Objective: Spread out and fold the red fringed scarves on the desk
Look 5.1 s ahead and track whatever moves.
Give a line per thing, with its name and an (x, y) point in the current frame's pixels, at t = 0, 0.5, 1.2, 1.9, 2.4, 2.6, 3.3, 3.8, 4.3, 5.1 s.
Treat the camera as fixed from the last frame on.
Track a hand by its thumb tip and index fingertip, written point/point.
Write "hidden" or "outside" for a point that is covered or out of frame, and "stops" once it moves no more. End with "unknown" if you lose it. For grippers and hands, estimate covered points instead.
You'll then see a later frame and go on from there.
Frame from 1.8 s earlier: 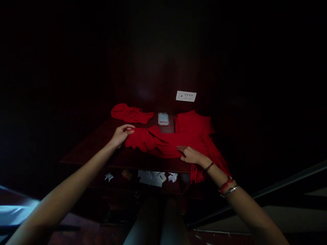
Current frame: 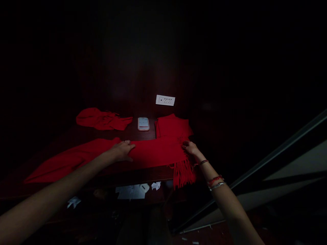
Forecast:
long red fringed scarf: (120, 156) (122, 151) (119, 154) (120, 155) (125, 131) (123, 153) (123, 157) (123, 158) (123, 155) (124, 157)
left hand: (128, 156)/(132, 147) (106, 131)/(112, 131) (144, 154)/(146, 153) (148, 144)/(149, 139) (123, 109)/(124, 111) unknown
right hand: (184, 147)/(181, 144) (181, 144)/(180, 140) (164, 150)/(166, 150) (172, 131)/(171, 132) (174, 110)/(173, 112) (177, 147)/(175, 149) (171, 150)/(170, 149) (164, 140)/(164, 139) (168, 136)/(167, 134) (171, 139)/(169, 136)

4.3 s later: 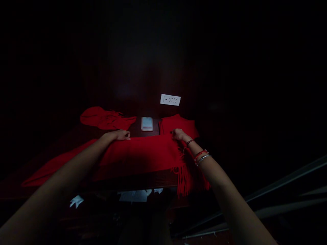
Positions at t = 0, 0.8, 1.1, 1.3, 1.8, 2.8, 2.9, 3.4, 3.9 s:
left hand: (133, 140)/(129, 140) (141, 148)/(145, 138) (166, 148)/(169, 139) (165, 142)/(167, 141) (157, 144)/(157, 144) (139, 140)/(136, 143) (138, 140)/(136, 143) (147, 150)/(148, 146) (148, 165)/(152, 164)
right hand: (173, 138)/(172, 136) (176, 142)/(174, 139) (178, 141)/(177, 141) (178, 141)/(177, 140) (178, 142)/(176, 141) (172, 139)/(170, 139) (171, 137)/(170, 138) (173, 146)/(172, 142) (182, 163)/(178, 160)

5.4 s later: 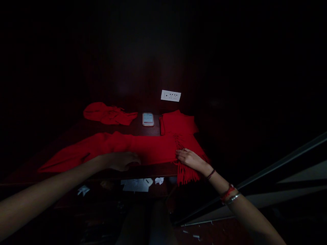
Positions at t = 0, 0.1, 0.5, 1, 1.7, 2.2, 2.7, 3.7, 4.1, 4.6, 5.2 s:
left hand: (130, 164)/(140, 164) (135, 163)/(141, 164) (162, 153)/(163, 143) (157, 140)/(157, 137) (161, 149)/(163, 141) (160, 148)/(163, 141) (160, 148)/(162, 142) (161, 149)/(165, 144) stops
right hand: (180, 159)/(178, 159) (180, 159)/(178, 159) (180, 159)/(178, 160) (172, 135)/(171, 135) (174, 144)/(174, 137) (191, 141)/(189, 144) (182, 152)/(177, 153) (178, 141)/(174, 140) (188, 136)/(187, 137) (189, 134)/(189, 136) (177, 144)/(174, 140)

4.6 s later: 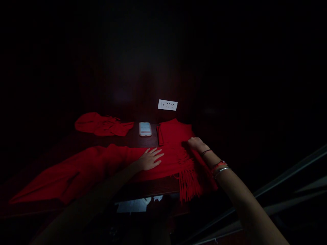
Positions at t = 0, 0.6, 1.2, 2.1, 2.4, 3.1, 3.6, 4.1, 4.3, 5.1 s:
long red fringed scarf: (119, 160) (120, 160) (122, 161) (123, 162) (122, 163) (123, 163) (122, 161) (123, 161) (122, 161) (125, 166)
left hand: (160, 162)/(164, 155) (160, 161)/(164, 155) (158, 161)/(162, 152) (148, 174)/(149, 172) (143, 174)/(146, 176) (149, 173)/(153, 164) (152, 163)/(157, 154) (150, 163)/(153, 154) (147, 165)/(151, 155) (97, 155)/(98, 144)
right hand: (189, 144)/(189, 146) (177, 155)/(173, 151) (173, 174)/(168, 166) (167, 171)/(163, 169) (169, 171)/(166, 169) (172, 176)/(169, 174) (171, 171)/(167, 166) (173, 166)/(169, 161) (179, 160)/(174, 156) (153, 171)/(149, 161)

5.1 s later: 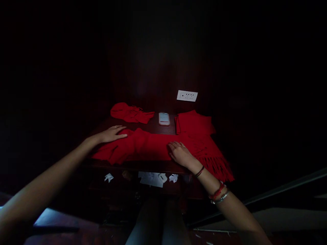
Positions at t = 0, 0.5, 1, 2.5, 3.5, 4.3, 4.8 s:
long red fringed scarf: (147, 146) (142, 145) (141, 145) (142, 143) (140, 142) (150, 134) (160, 116)
left hand: (127, 135)/(127, 127) (105, 131)/(113, 121) unknown
right hand: (170, 154)/(167, 145) (172, 157)/(166, 151) (178, 151)/(169, 145) (196, 152)/(198, 150) (182, 151)/(178, 147) (207, 119)/(205, 120) (219, 92)/(217, 94)

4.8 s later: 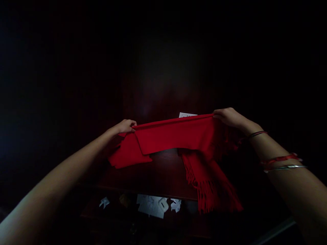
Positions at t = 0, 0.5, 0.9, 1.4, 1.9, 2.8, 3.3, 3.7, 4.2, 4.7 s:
long red fringed scarf: (163, 136) (169, 138) (162, 136) (160, 139) (158, 143) (149, 158) (146, 158) (148, 164) stops
left hand: (136, 132)/(137, 130) (139, 134)/(140, 132) (132, 125)/(133, 126) (134, 127)/(133, 130) (125, 137)/(128, 136) (108, 156)/(118, 155) (107, 158)/(118, 157) unknown
right hand: (215, 116)/(214, 118) (231, 114)/(229, 113) (224, 123)/(223, 124) (223, 129)/(223, 130) unknown

